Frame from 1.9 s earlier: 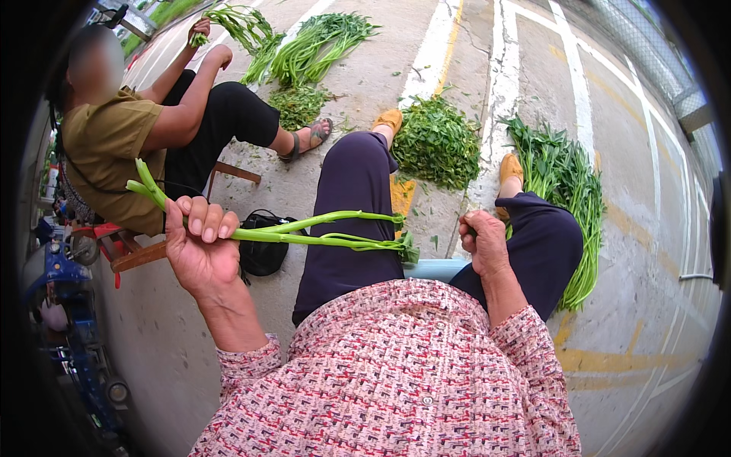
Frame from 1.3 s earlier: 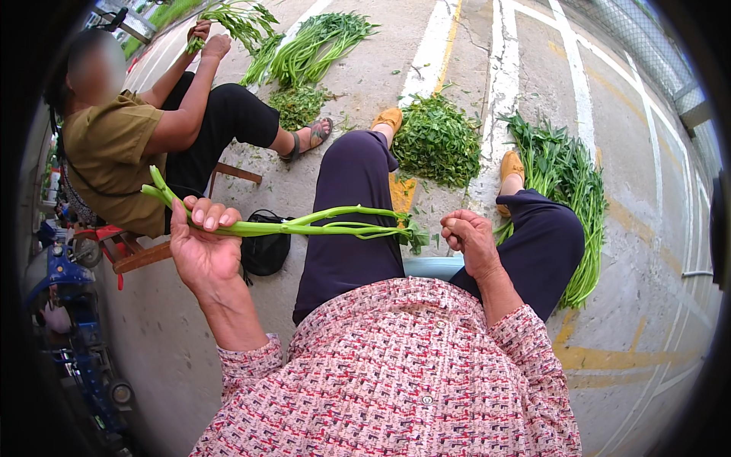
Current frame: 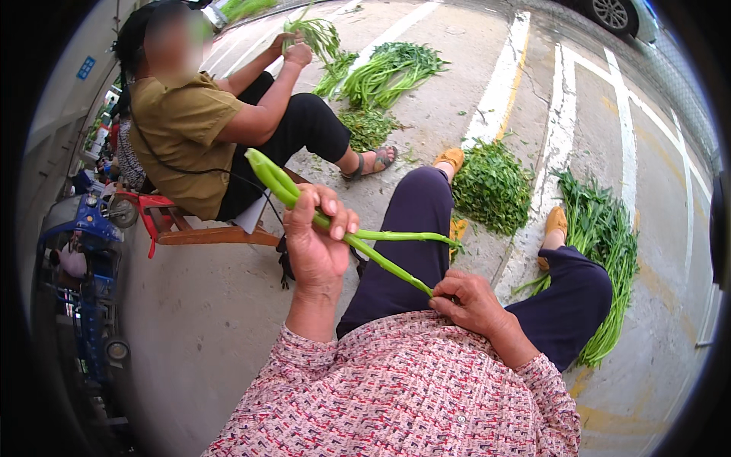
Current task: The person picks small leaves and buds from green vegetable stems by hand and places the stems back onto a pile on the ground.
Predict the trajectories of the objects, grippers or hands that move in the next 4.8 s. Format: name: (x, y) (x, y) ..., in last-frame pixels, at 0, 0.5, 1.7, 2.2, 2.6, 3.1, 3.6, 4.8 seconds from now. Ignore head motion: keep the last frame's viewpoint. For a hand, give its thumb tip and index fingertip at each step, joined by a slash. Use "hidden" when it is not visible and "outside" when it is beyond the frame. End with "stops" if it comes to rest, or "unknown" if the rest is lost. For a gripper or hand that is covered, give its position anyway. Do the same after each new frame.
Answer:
pair of green vegetable stems: (356, 239) (365, 242) (339, 224) (323, 225) (336, 215) (374, 224) (382, 227) (363, 224)
left hand: (298, 194)/(316, 203) (320, 200)/(335, 208) (272, 195)/(294, 188) (250, 195)/(266, 202) (238, 182)/(254, 194) (241, 180)/(251, 197) (243, 177)/(251, 196) (244, 179)/(257, 196)
right hand: (435, 303)/(440, 299) (444, 305)/(448, 301) (453, 302)/(455, 300) (473, 306)/(475, 302) (486, 299)/(486, 302) (481, 286)/(480, 294) (494, 279)/(487, 288) (490, 293)/(478, 293)

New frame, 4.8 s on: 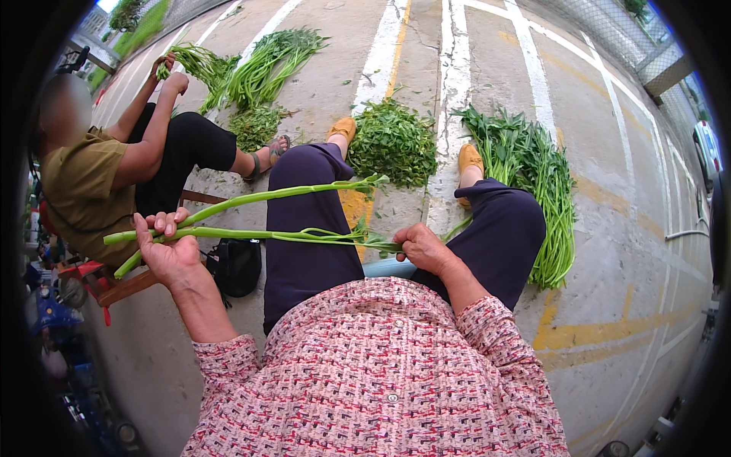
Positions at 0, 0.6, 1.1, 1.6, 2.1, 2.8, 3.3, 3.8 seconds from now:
left hand: (134, 212)/(148, 224) (130, 219)/(144, 231) (131, 220)/(143, 230) (133, 222)/(145, 231) (134, 221)/(146, 230) (149, 223)/(161, 232) (139, 234)/(150, 239) (141, 233)/(152, 238)
right hand: (407, 245)/(395, 249) (410, 242)/(399, 243) (390, 246)/(382, 246) (373, 261)/(379, 258) (386, 264)/(388, 266) (405, 236)/(405, 245) (426, 219)/(427, 226) (391, 249)/(378, 241)

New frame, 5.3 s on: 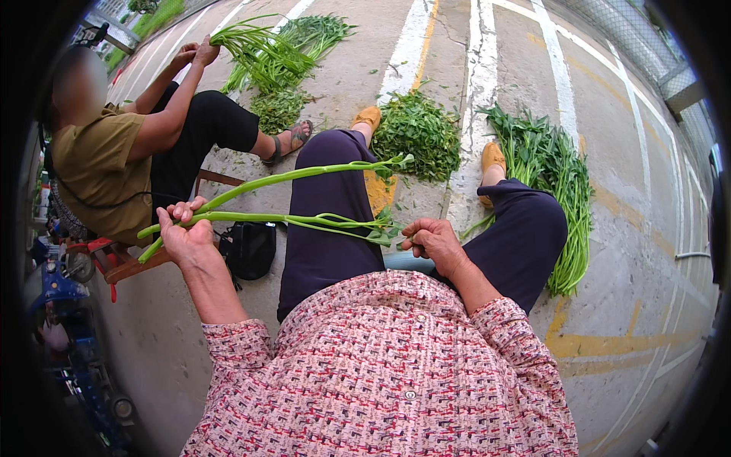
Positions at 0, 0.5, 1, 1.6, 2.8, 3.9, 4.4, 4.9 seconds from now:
pair of green vegetable stems: (272, 199) (272, 199) (276, 203) (289, 203) (276, 202) (281, 201) (282, 202) (274, 202)
left hand: (156, 207)/(169, 212) (157, 206)/(170, 211) (162, 203)/(176, 209) (172, 198)/(186, 206) (164, 201)/(178, 208) (165, 199)/(179, 205) (169, 196)/(184, 204) (173, 190)/(188, 200)
right hand: (415, 234)/(404, 235) (389, 247)/(389, 240) (399, 244)/(397, 246) (414, 232)/(421, 238) (388, 242)/(381, 233) (409, 226)/(412, 236) (385, 247)/(379, 238) (380, 251)/(380, 249)

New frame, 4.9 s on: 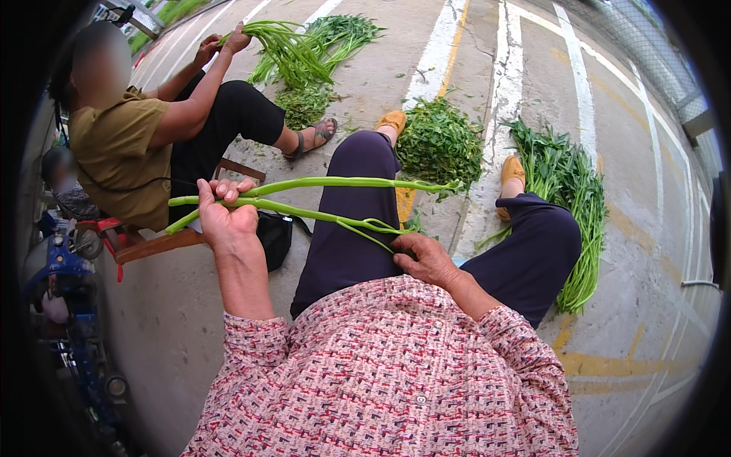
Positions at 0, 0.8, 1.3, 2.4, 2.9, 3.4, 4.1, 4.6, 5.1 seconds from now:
pair of green vegetable stems: (299, 198) (293, 199) (301, 199) (304, 199) (313, 203) (309, 201) (313, 203) (322, 206) (323, 207)
left hand: (196, 177)/(211, 188) (191, 177)/(208, 188) (202, 174)/(219, 182) (209, 170)/(226, 180) (222, 169)/(238, 180) (219, 167)/(236, 178) (223, 167)/(241, 178) (238, 163)/(256, 178) (237, 164)/(256, 180)
right hand: (399, 255)/(399, 253) (435, 238)/(432, 241) (404, 249)/(400, 245) (405, 247)/(401, 247) (407, 250)/(406, 256) (405, 248)/(397, 247) (407, 247)/(400, 251) (399, 251)/(397, 257) (408, 245)/(400, 246)

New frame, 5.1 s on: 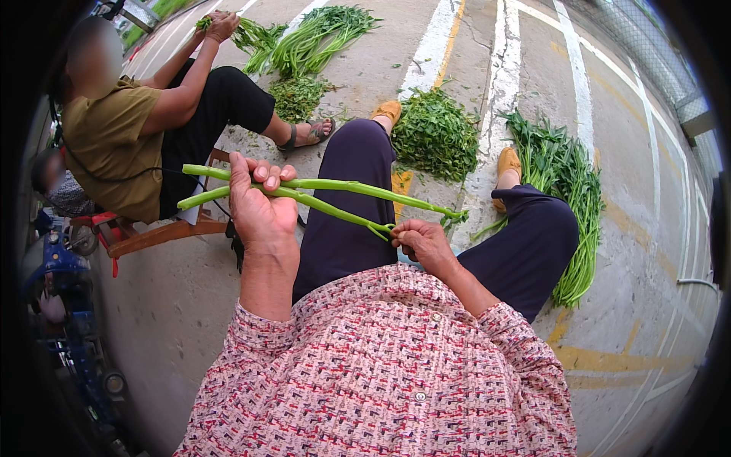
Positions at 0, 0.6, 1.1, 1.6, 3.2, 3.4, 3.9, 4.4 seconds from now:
pair of green vegetable stems: (315, 195) (320, 197) (330, 201) (333, 203) (315, 196) (323, 198) (334, 200) (353, 213)
left hand: (227, 152)/(247, 167) (240, 152)/(259, 169) (253, 155)/(270, 170) (254, 157)/(271, 173) (224, 158)/(242, 170) (240, 156)/(260, 171) (262, 152)/(282, 170) (307, 169)/(325, 194)
right hand: (402, 235)/(394, 236) (393, 244)/(390, 252) (406, 235)/(406, 243) (409, 236)/(407, 241) (398, 240)/(393, 236) (393, 240)/(387, 236) (390, 245)/(392, 247) (405, 238)/(405, 247)

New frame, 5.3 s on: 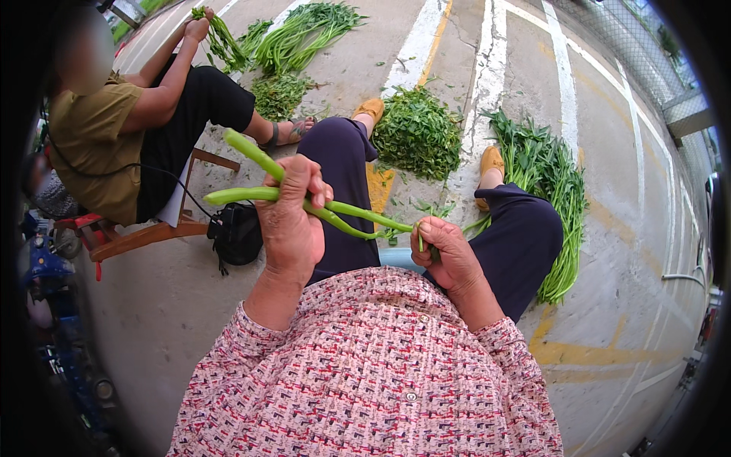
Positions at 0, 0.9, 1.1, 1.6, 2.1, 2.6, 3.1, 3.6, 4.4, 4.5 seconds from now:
pair of green vegetable stems: (326, 210) (382, 240) (380, 236) (381, 224) (356, 211) (368, 219) (367, 214) (376, 223) (290, 188) (282, 189)
left hand: (297, 161)/(308, 171) (412, 246)/(405, 249) (409, 239)/(402, 245) (408, 223)/(401, 234) (384, 194)/(389, 199) (404, 216)/(405, 218) (391, 209)/(389, 217) (412, 226)/(406, 223) (202, 139)/(224, 138) (181, 147)/(201, 145)
right hand: (425, 224)/(421, 236) (424, 225)/(414, 221) (425, 227)/(419, 223) (416, 220)/(423, 218) (435, 207)/(426, 206) (420, 210)/(411, 207) (404, 221)/(410, 216) (423, 209)/(416, 212) (473, 226)/(471, 224) (474, 228)/(471, 225)

